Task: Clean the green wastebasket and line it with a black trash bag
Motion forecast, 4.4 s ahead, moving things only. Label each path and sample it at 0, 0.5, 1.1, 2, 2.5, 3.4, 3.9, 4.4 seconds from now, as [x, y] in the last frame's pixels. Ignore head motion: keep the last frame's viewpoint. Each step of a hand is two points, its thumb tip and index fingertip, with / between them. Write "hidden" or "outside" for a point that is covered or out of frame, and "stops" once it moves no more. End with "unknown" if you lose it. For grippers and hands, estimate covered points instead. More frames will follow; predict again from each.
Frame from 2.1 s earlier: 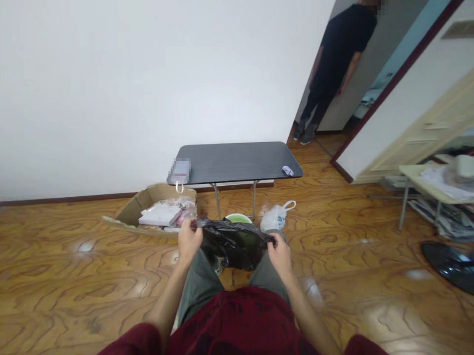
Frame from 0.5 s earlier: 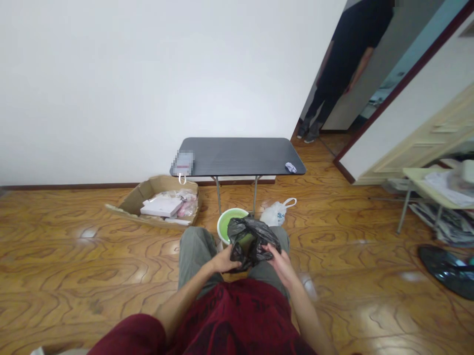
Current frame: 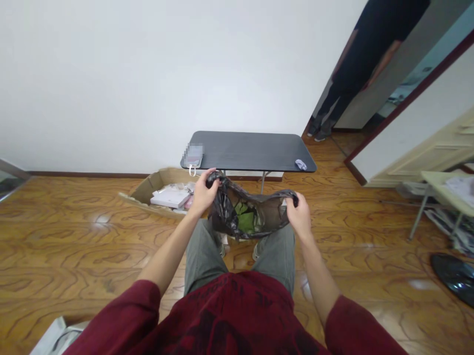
black trash bag: [248, 212] [239, 206] [241, 225] [246, 227] [264, 244] [255, 244] [266, 215] [261, 210]
left hand: [218, 180]/[216, 170] [217, 224]/[216, 218] [245, 222]/[245, 215] [267, 231]/[260, 205] [266, 235]/[266, 203] [257, 220]/[259, 217] [236, 219]/[238, 218] [225, 212]/[228, 211]
right hand: [288, 196]/[286, 193] [265, 235]/[265, 238] [234, 244]/[241, 225] [275, 212]/[271, 212] [285, 184]/[281, 190] [286, 178]/[283, 184] [332, 181]/[332, 189] [324, 191]/[326, 194]

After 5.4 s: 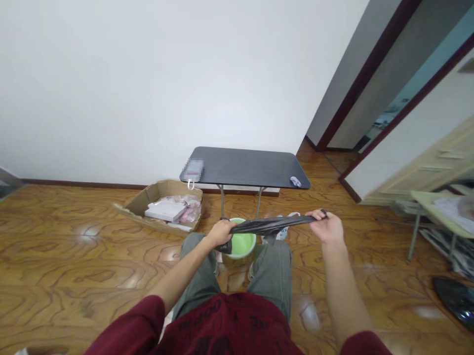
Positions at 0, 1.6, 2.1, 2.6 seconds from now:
black trash bag: [267, 226] [279, 275] [252, 251] [247, 246]
left hand: [230, 233]/[237, 228] [229, 217]/[228, 211] [254, 256]/[254, 249] [236, 270]/[238, 266]
right hand: [319, 212]/[327, 214] [252, 239]/[252, 243] [256, 219]/[253, 223] [245, 232]/[247, 231]

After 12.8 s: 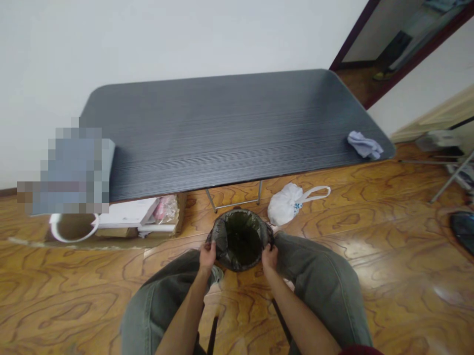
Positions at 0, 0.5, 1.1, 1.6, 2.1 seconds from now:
black trash bag: [239, 240] [238, 248] [241, 260] [248, 291] [260, 313]
green wastebasket: [239, 242] [238, 249] [241, 261] [248, 293] [260, 316]
left hand: [214, 242]/[212, 244] [219, 257]/[217, 251] [222, 284]/[218, 280] [218, 311]/[220, 303] outside/[174, 329]

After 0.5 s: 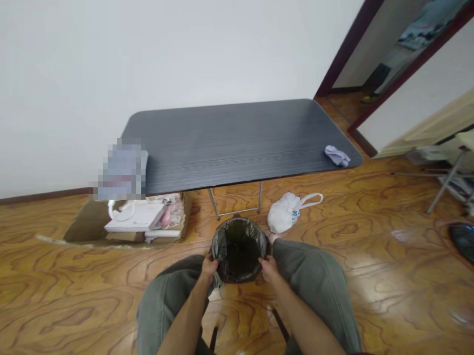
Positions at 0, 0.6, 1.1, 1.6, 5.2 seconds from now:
black trash bag: [239, 250] [242, 255] [247, 276] [256, 286] [251, 288]
green wastebasket: [239, 251] [242, 256] [247, 277] [256, 288] [251, 291]
left hand: [222, 258]/[220, 252] [224, 277]/[221, 274] [221, 295]/[223, 289] [209, 321]/[186, 300] [226, 335]/[228, 336]

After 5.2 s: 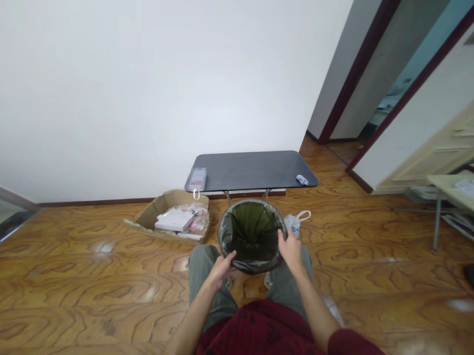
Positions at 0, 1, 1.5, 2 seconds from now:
left hand: [238, 250]/[238, 256] [223, 234]/[219, 225] stops

